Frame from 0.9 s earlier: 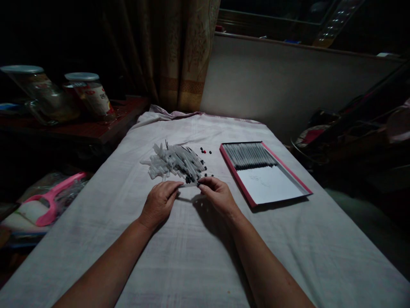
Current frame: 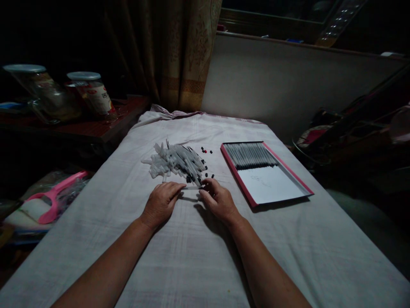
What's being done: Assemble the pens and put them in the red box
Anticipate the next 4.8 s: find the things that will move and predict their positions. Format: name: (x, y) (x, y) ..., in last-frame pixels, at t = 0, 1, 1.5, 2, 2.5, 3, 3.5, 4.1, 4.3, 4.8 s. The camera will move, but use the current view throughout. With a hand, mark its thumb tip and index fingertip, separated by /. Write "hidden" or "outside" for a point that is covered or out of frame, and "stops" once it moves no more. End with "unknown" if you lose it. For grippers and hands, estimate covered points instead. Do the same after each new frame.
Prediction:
translucent pen barrel: (186, 187) (188, 191) (190, 190) (192, 194) (204, 189) (208, 189) (205, 193) (202, 195) (205, 194) (202, 195)
left hand: (180, 193)/(186, 187) (182, 194)/(187, 190) (180, 194)/(188, 189) (184, 197)/(189, 187) (162, 155)/(159, 151) (173, 174)/(174, 167) (174, 201)/(175, 196) (174, 200)/(175, 197) (174, 198)/(175, 193) (176, 201)/(177, 197)
right hand: (202, 191)/(199, 188) (203, 192)/(200, 196) (203, 190)/(201, 196) (208, 193)/(207, 202) (220, 191)/(217, 201) (223, 190)/(222, 190) (223, 193)/(220, 192) (221, 193)/(218, 193) (225, 192)/(222, 192) (222, 194)/(218, 194)

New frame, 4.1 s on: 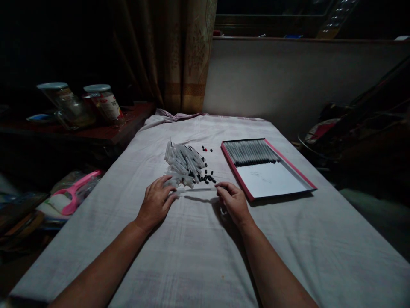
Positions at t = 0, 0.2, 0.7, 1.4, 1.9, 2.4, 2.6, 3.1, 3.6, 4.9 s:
translucent pen barrel: (200, 189) (202, 188) (199, 189) (195, 202) (192, 200) (192, 198) (192, 198) (192, 200) (194, 198) (245, 152)
translucent pen cap: (175, 193) (176, 189) (178, 191) (182, 203) (179, 198) (179, 195) (180, 195) (181, 196) (181, 195) hidden
left hand: (174, 194)/(175, 191) (173, 191)/(175, 188) (176, 194)/(176, 190) (181, 205)/(184, 202) (183, 202)/(185, 198) (185, 198)/(185, 193) (186, 198)/(184, 197) (185, 198)/(186, 195) (180, 198)/(183, 196) (184, 194)/(185, 190)
right hand: (217, 187)/(215, 187) (220, 185)/(218, 186) (217, 187)/(215, 188) (207, 203)/(202, 207) (204, 202)/(199, 206) (202, 200)/(204, 211) (203, 200)/(204, 212) (200, 204)/(202, 213) (203, 202)/(203, 206) (245, 151)/(245, 154)

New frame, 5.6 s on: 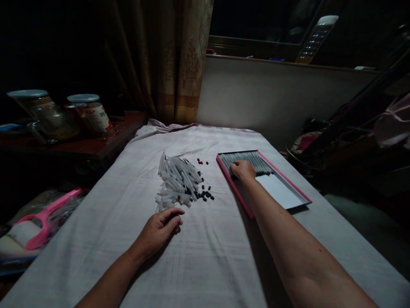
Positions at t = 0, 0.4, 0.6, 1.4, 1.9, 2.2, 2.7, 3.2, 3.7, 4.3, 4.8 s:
left hand: (183, 218)/(184, 214) (181, 214)/(181, 212) (178, 211)/(179, 209) (179, 212)/(179, 208) (182, 214)/(180, 209) (181, 212)/(179, 208) (181, 210)/(180, 207) (179, 210)/(179, 208) (177, 209)/(179, 208) (177, 196)/(179, 193) (172, 206)/(173, 202)
right hand: (233, 164)/(232, 165) (225, 166)/(221, 166) (206, 188)/(201, 188) (213, 203)/(206, 201) (215, 202)/(208, 201) (211, 201)/(205, 200) (208, 202)/(201, 198) (188, 187)/(188, 186) (198, 183)/(197, 185) (222, 192)/(221, 194) (226, 191)/(223, 195)

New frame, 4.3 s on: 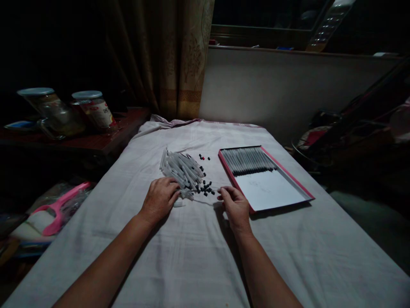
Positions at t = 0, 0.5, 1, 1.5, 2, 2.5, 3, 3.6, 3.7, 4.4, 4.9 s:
translucent pen barrel: (179, 191) (176, 197) (179, 201) (184, 199) (186, 203) (189, 205) (189, 206) (190, 209) stops
small black pen end plug: hidden hidden hidden (216, 193) (207, 200) (198, 204) (197, 205) (198, 209) (199, 208) (198, 209) hidden
left hand: (178, 191)/(179, 188) (172, 201)/(173, 197) (177, 204)/(178, 200) (181, 207)/(186, 198) (182, 210)/(189, 202) (185, 210)/(190, 204) (185, 212)/(190, 204) (186, 213)/(191, 206) stops
right hand: (221, 188)/(221, 190) (225, 187)/(223, 191) (217, 192)/(214, 195) (216, 194)/(214, 190) (206, 202)/(204, 196) (198, 202)/(198, 203) (200, 208)/(195, 207) (200, 209)/(197, 211) (200, 211)/(197, 208) (202, 211)/(198, 210) (200, 211)/(198, 215)

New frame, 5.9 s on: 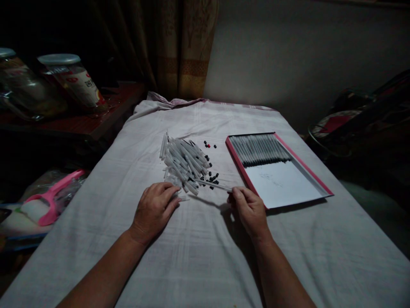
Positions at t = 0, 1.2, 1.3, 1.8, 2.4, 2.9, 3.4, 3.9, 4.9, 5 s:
translucent pen barrel: (213, 186) (203, 208) (204, 208) (224, 172) (242, 148) hidden hidden hidden hidden hidden
translucent pen cap: (181, 198) (190, 208) (192, 208) (211, 166) hidden hidden hidden hidden hidden hidden
translucent pen barrel: hidden hidden hidden hidden hidden hidden hidden (187, 193) (170, 181) (170, 182)
left hand: (180, 199)/(181, 191) (188, 210)/(192, 206) (189, 211)/(193, 207) (185, 199)/(186, 186) (181, 196)/(187, 188) (179, 194)/(185, 190) (179, 194)/(185, 192) (179, 197)/(184, 191) (165, 187)/(170, 181) (165, 187)/(170, 182)
right hand: (232, 191)/(228, 200) (214, 211)/(208, 215) (214, 210)/(209, 216) (242, 178)/(235, 176) (245, 149)/(245, 151) (231, 149)/(227, 148) (210, 161)/(209, 163) (198, 189)/(194, 192) (206, 176)/(199, 168) (207, 180)/(201, 172)

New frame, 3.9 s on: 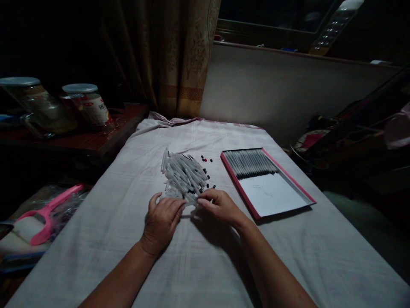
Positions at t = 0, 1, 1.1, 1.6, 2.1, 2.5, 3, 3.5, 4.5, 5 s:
translucent pen barrel: (188, 204) (172, 193) (172, 193) (173, 195) (174, 193) (177, 195) (183, 200) (190, 205) (189, 207) (192, 209)
black ink refill: hidden (203, 170) (203, 175) (199, 187) (198, 184) (188, 191) hidden hidden hidden hidden
small black pen end plug: hidden hidden hidden hidden hidden hidden (213, 196) (208, 201) (201, 205) (201, 209)
left hand: (181, 207)/(186, 202) (168, 198)/(172, 193) (168, 198)/(172, 193) (169, 199)/(172, 194) (169, 199)/(173, 194) (172, 200)/(177, 196) (179, 205)/(183, 200) (185, 211)/(190, 205) stops
right hand: (198, 199)/(194, 202) (206, 187)/(199, 179) (207, 190)/(201, 183) (217, 175)/(211, 178) (220, 174)/(214, 176) (199, 188)/(194, 187) (213, 199)/(211, 197) (209, 203)/(203, 195) (204, 208)/(199, 203) (203, 208)/(200, 214)

